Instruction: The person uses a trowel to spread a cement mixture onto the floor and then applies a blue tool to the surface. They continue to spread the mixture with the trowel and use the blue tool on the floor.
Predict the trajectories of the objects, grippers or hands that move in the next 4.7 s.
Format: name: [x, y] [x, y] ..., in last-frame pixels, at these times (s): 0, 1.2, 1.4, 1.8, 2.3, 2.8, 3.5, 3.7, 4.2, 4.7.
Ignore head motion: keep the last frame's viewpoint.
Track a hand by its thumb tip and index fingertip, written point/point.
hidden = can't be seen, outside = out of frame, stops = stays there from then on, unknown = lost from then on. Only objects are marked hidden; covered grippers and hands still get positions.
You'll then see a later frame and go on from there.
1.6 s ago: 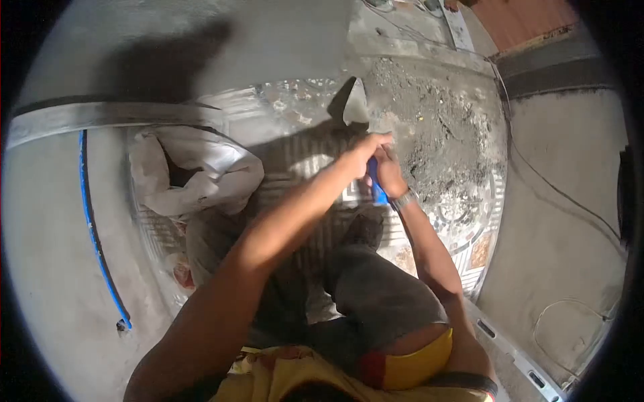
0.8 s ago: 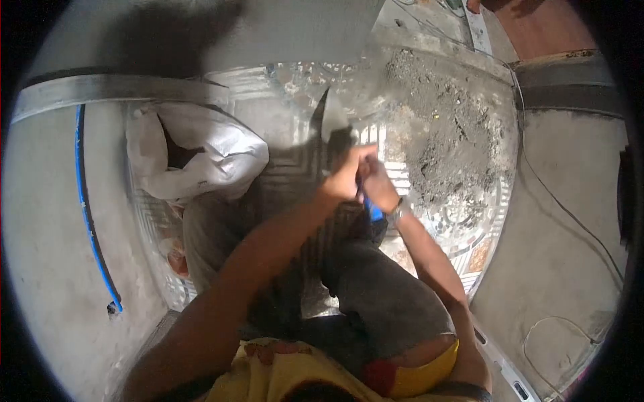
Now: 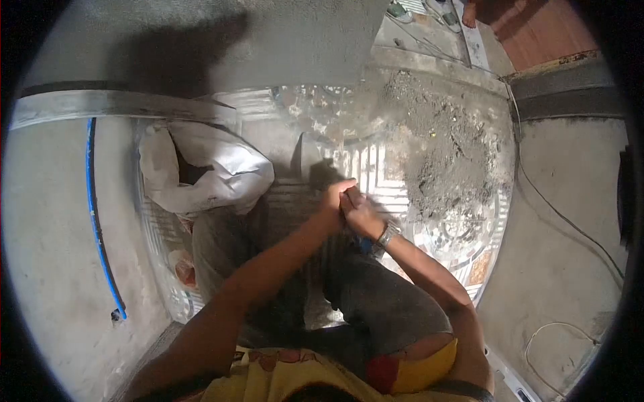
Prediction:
pointed steel trowel with blue handle: [319, 164] [337, 130] [324, 152] [348, 130] [310, 142] [317, 142] [328, 126] [324, 122] [323, 122] [335, 130]
left hand: [357, 182]/[359, 177] [363, 184]/[362, 156] [362, 184]/[355, 152] [367, 192]/[369, 160] [341, 159]/[344, 151] [345, 153]/[353, 154] [347, 151]/[357, 144] [343, 144]/[352, 140] [354, 153]/[360, 149] [362, 167]/[364, 159]
right hand: [348, 190]/[349, 186] [350, 167]/[352, 168] [347, 173]/[349, 178] [357, 165]/[358, 169] [333, 173]/[337, 163] [338, 163]/[334, 170] [341, 156]/[335, 158] [341, 147]/[333, 153] [343, 165]/[340, 161] [350, 161]/[341, 171]

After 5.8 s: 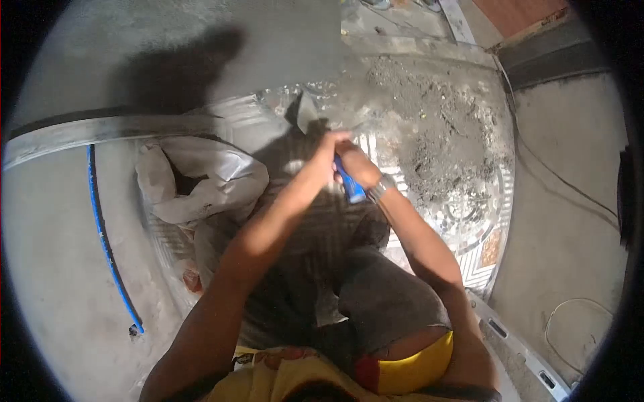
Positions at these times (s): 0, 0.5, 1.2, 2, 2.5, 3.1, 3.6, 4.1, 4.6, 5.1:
pointed steel trowel with blue handle: [311, 122] [316, 138] [297, 137] [313, 149] [318, 136] [305, 119] [289, 114] [289, 112] [305, 110] [285, 113]
left hand: [348, 137]/[350, 152] [355, 166]/[353, 149] [338, 172]/[331, 146] [355, 181]/[348, 153] [358, 172]/[354, 159] [336, 121]/[342, 134] [323, 114]/[334, 123] [320, 108]/[328, 118] [334, 107]/[344, 119] [314, 122]/[320, 115]
right hand: [336, 145]/[331, 156] [336, 164]/[337, 161] [321, 169]/[323, 159] [337, 175]/[341, 175] [344, 170]/[345, 167] [332, 156]/[335, 151] [326, 154]/[327, 148] [318, 142]/[319, 136] [332, 136]/[332, 131] [309, 138]/[308, 134]

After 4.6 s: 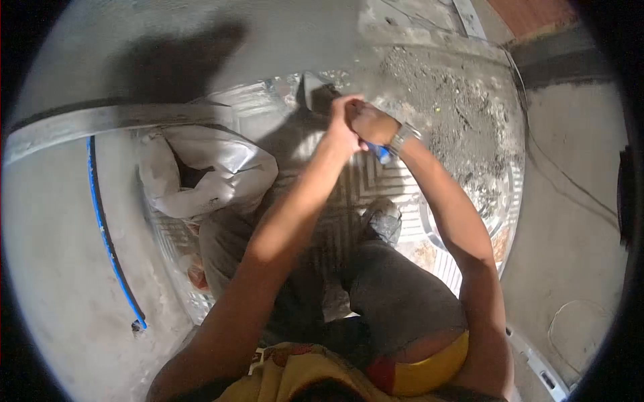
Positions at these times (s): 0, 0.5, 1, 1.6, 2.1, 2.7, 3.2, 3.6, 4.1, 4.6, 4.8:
pointed steel trowel with blue handle: [320, 98] [298, 101] [349, 99] [323, 108] [317, 122] [283, 116] [291, 132] [298, 112] [299, 109] [284, 110] [274, 120]
left hand: [351, 96]/[361, 109] [330, 111]/[335, 104] [373, 99]/[383, 105] [354, 112]/[364, 114] [366, 152]/[359, 133] [325, 147]/[321, 131] [329, 138]/[330, 137] [340, 147]/[333, 126] [341, 148]/[334, 125] [332, 146]/[317, 115] [329, 160]/[311, 121]
right hand: [348, 127]/[347, 121] [323, 128]/[322, 124] [373, 137]/[372, 129] [351, 145]/[349, 138] [348, 164]/[344, 153] [312, 151]/[317, 150] [315, 152]/[321, 151] [323, 154]/[325, 158] [328, 157]/[331, 154] [306, 145]/[313, 142] [300, 146]/[307, 144]

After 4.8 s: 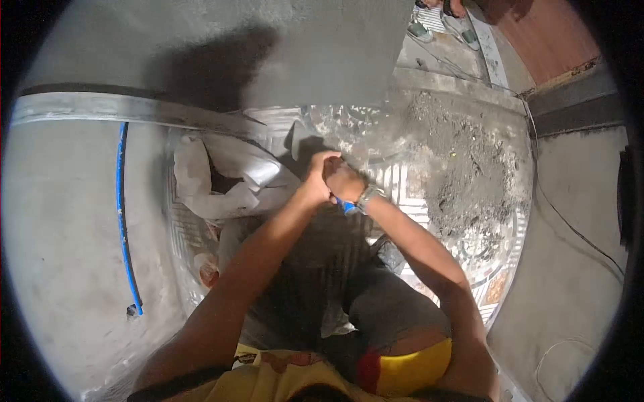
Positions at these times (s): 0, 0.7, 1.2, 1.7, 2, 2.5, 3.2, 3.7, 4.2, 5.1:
pointed steel trowel with blue handle: [307, 147] [314, 140] [319, 138] [306, 140] [297, 138] [321, 138] [331, 135] [332, 133] [330, 131] [324, 135]
left hand: [351, 190]/[341, 153] [343, 143]/[352, 158] [348, 156]/[351, 154] [330, 138]/[341, 149] [330, 142]/[340, 154] [350, 152]/[356, 167] [347, 159]/[343, 161] [349, 160]/[345, 167] [348, 160]/[345, 162] [339, 159]/[337, 161]
right hand: [327, 174]/[333, 173] [338, 167]/[334, 171] [335, 171]/[334, 171] [328, 164]/[325, 163] [324, 168]/[324, 170] [343, 165]/[338, 177] [341, 185]/[340, 181] [347, 184]/[345, 187] [347, 179]/[344, 188] [342, 182]/[343, 177]

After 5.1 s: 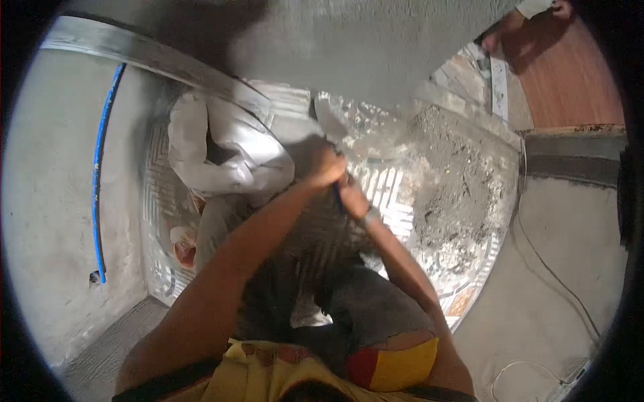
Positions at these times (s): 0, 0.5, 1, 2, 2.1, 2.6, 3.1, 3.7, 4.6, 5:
pointed steel trowel with blue handle: [332, 125] [335, 124] [356, 134] [338, 134] [372, 144] [349, 145] [330, 168] [324, 142] [349, 131] [339, 149]
left hand: [343, 152]/[339, 154] [346, 156]/[343, 159] [354, 162]/[348, 161] [348, 171]/[340, 174] [367, 179]/[358, 178] [358, 186]/[353, 183] [343, 189]/[338, 184] [332, 176]/[328, 168] [356, 176]/[348, 173] [355, 167]/[348, 160]
right hand: [340, 176]/[340, 170] [341, 175]/[340, 173] [352, 180]/[349, 176] [326, 196]/[326, 192] [347, 201]/[342, 198] [352, 203]/[357, 196] [331, 219]/[339, 213] [326, 188]/[333, 180] [349, 200]/[353, 200] [341, 196]/[348, 191]

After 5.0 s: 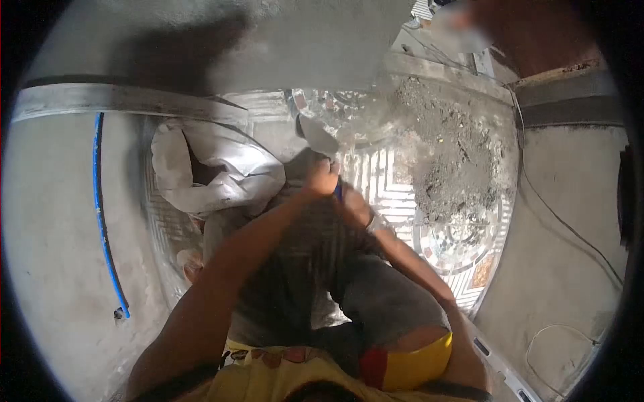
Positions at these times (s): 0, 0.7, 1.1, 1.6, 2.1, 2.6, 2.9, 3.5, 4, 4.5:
pointed steel trowel with blue handle: [322, 142] [326, 128] [319, 136] [312, 128] [329, 119] [324, 118] [343, 174] [344, 166] [352, 130] [330, 158]
left hand: [341, 156]/[334, 151] [335, 154]/[330, 156] [337, 152]/[330, 149] [329, 145]/[324, 145] [336, 141]/[329, 141] [349, 154]/[344, 154] [362, 192]/[358, 184] [360, 190]/[358, 181] [363, 173]/[359, 171] [344, 184]/[342, 175]
right hand: [333, 189]/[340, 182] [327, 183]/[340, 181] [327, 182]/[339, 184] [320, 174]/[331, 171] [327, 172]/[332, 167] [336, 174]/[343, 173] [358, 214]/[364, 208] [357, 211]/[363, 211] [354, 193]/[362, 194] [344, 204]/[351, 201]

